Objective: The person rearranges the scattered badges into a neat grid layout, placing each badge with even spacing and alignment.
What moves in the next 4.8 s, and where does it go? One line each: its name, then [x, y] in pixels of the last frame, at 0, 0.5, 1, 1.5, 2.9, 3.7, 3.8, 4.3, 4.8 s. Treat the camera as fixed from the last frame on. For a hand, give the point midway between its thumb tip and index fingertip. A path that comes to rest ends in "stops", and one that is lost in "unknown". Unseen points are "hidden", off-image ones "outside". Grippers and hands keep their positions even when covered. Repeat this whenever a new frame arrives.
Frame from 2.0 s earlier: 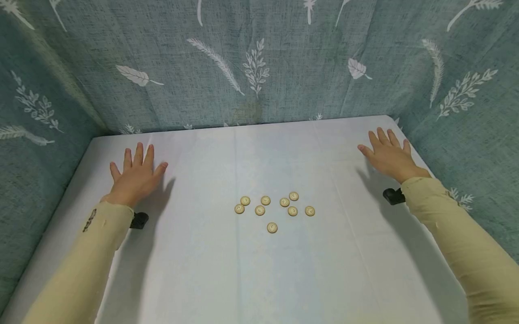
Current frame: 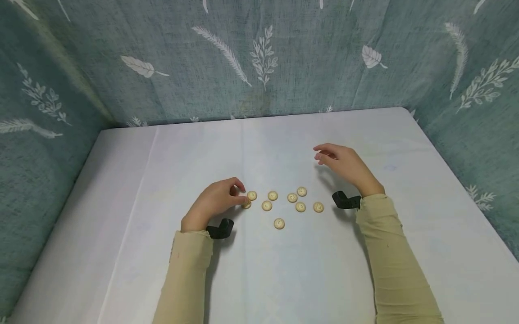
round gold badge: [247, 204] [247, 202] [247, 199] [248, 195] [247, 195] [251, 191] [251, 190] [256, 189] [260, 188]
round gold badge: [252, 195] [252, 195] [252, 195] [252, 195] [255, 192] [264, 180] [266, 177] [270, 171] [273, 169]
left hand: [240, 197] [241, 203] [242, 200] [242, 197] [240, 196] [243, 191] [244, 191] [249, 189] [253, 187]
right hand: [308, 153] [309, 158] [305, 170] [296, 186] [248, 190] [258, 177] [259, 175] [264, 170] [268, 167]

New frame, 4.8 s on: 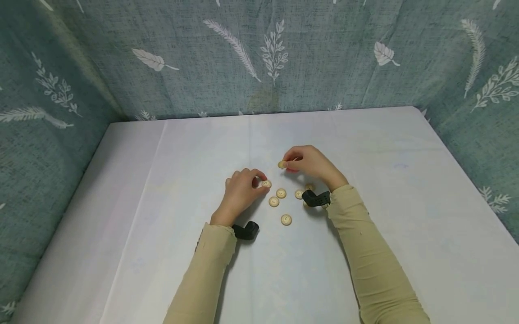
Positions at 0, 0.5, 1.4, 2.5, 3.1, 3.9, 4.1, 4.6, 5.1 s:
round gold badge: [282, 165] [280, 163] [275, 162] [267, 164] stops
right hand: [276, 163] [274, 160] [270, 159] [262, 162] [262, 163] [266, 155] [269, 155] [276, 163] [277, 175]

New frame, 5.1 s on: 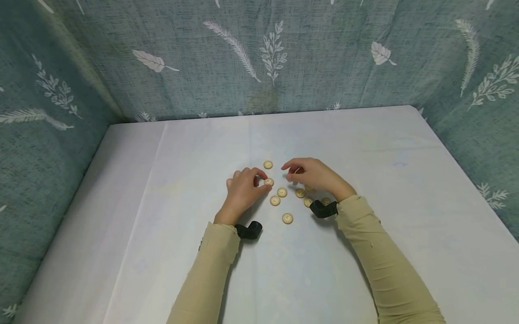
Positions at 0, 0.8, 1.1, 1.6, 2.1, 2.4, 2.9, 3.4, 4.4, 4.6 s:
round gold badge: [275, 201] [275, 201] [275, 201] [275, 201] [275, 201] [275, 201] [273, 200] [272, 197] [283, 179] [287, 173]
right hand: [277, 174] [274, 189] [273, 193] [267, 198] [266, 202] [268, 203] [265, 201] [264, 198] [275, 178] [279, 173]

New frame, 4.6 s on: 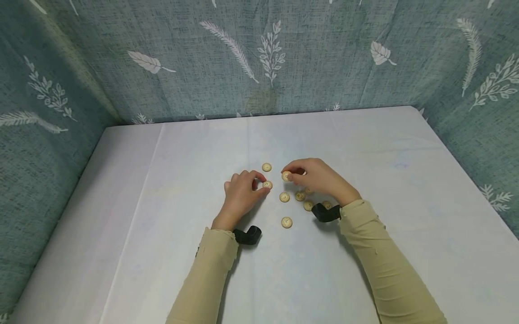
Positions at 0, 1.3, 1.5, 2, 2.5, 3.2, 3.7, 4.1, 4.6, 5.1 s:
round gold badge: [286, 176] [288, 163] [287, 162] [276, 156] [266, 150] stops
right hand: [278, 175] [281, 161] [280, 161] [270, 155] [260, 149] [258, 149] [263, 145] [271, 148] [276, 159] [279, 167]

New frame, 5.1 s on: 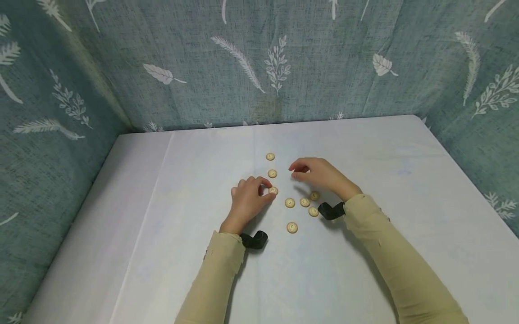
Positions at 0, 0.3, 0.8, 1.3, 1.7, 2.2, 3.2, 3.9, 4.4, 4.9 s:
right hand: [284, 172] [284, 175] [286, 175] [283, 182] [280, 197] [280, 201] [282, 203] [281, 204] [282, 203] [283, 198]

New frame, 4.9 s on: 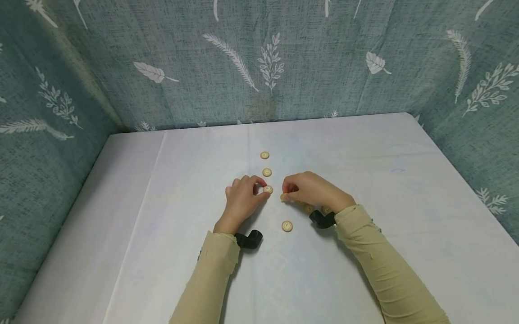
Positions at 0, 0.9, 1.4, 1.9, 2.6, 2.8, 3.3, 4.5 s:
round gold badge: [285, 197] [289, 189] [295, 181] [300, 182] [300, 175] [300, 172] [296, 166] [286, 156]
right hand: [278, 197] [282, 190] [288, 181] [293, 180] [294, 174] [294, 171] [290, 164] [280, 155]

